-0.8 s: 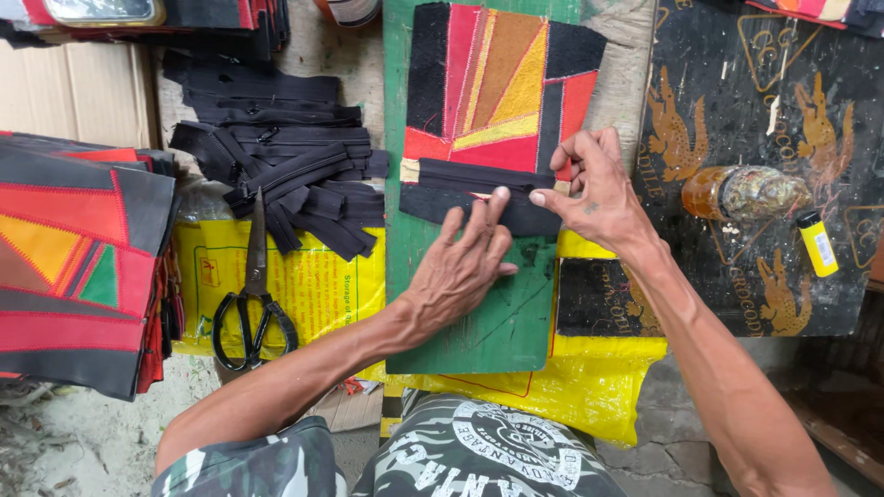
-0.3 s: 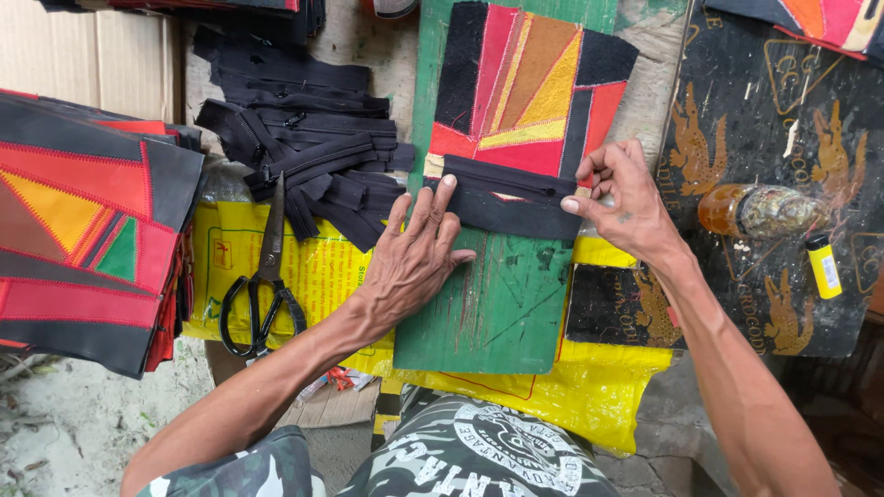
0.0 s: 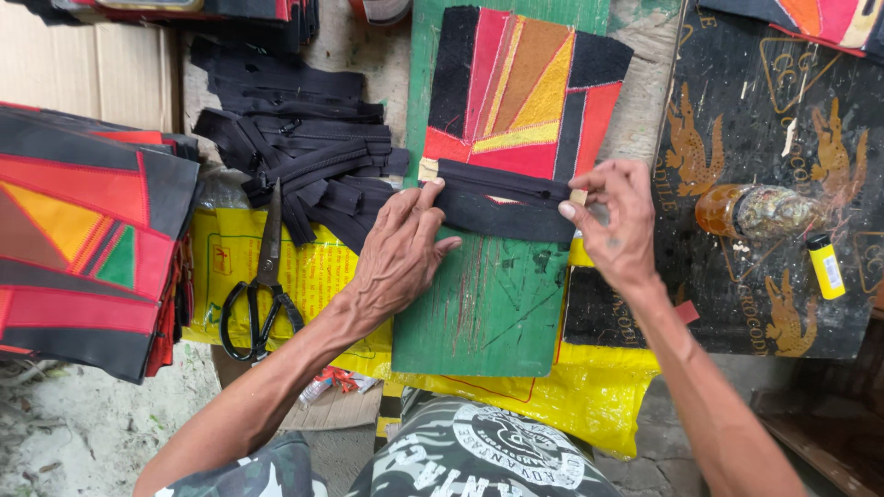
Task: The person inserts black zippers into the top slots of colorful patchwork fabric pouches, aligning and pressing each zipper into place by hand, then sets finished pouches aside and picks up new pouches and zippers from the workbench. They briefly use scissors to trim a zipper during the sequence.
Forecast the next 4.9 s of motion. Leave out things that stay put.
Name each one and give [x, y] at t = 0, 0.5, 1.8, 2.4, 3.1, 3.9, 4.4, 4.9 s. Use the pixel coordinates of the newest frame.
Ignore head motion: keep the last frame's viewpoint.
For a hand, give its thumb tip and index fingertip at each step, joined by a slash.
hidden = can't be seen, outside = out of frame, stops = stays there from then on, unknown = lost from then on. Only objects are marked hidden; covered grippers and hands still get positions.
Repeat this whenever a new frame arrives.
patchwork pouch with yellow and brown wedges: [517, 124] [519, 124] [20, 259] outside [80, 234] stops
small stack of patchwork pouches: [815, 22] [815, 22] [815, 22] [815, 22] [815, 22] outside outside outside
left hand: [457, 247]/[439, 217] [482, 233]/[449, 193] outside [30, 313]/outside [374, 225]/[387, 218] [822, 27]/outside [820, 44]/outside outside
right hand: [563, 208]/[576, 185] [576, 207]/[586, 179] [327, 305]/[344, 225] [80, 157]/[138, 75] [608, 287]/[604, 271] outside outside outside

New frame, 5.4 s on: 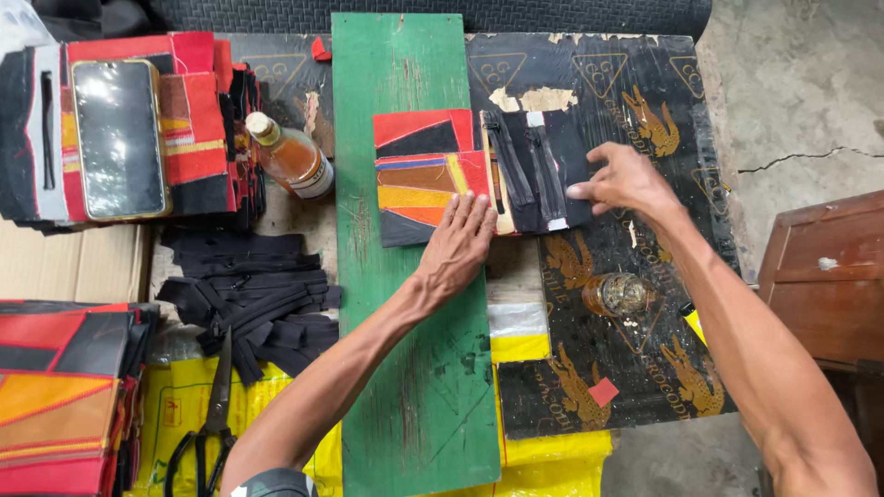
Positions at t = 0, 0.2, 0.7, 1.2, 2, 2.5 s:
black zipper: [508, 162] [508, 162] [508, 162] [488, 245] [410, 318] [412, 316]
black zipper: hidden hidden hidden [479, 244] [245, 312] [240, 321]
left hand: [478, 237]/[490, 205] [472, 241]/[488, 207] [476, 242]/[489, 205] [444, 253]/[454, 233] [284, 298]/[280, 289] [449, 336]/[437, 310]
right hand: [575, 193]/[588, 162] [556, 159]/[561, 136] [500, 155]/[517, 122] [484, 251]/[487, 232] [466, 313]/[465, 303] [465, 314]/[470, 302]

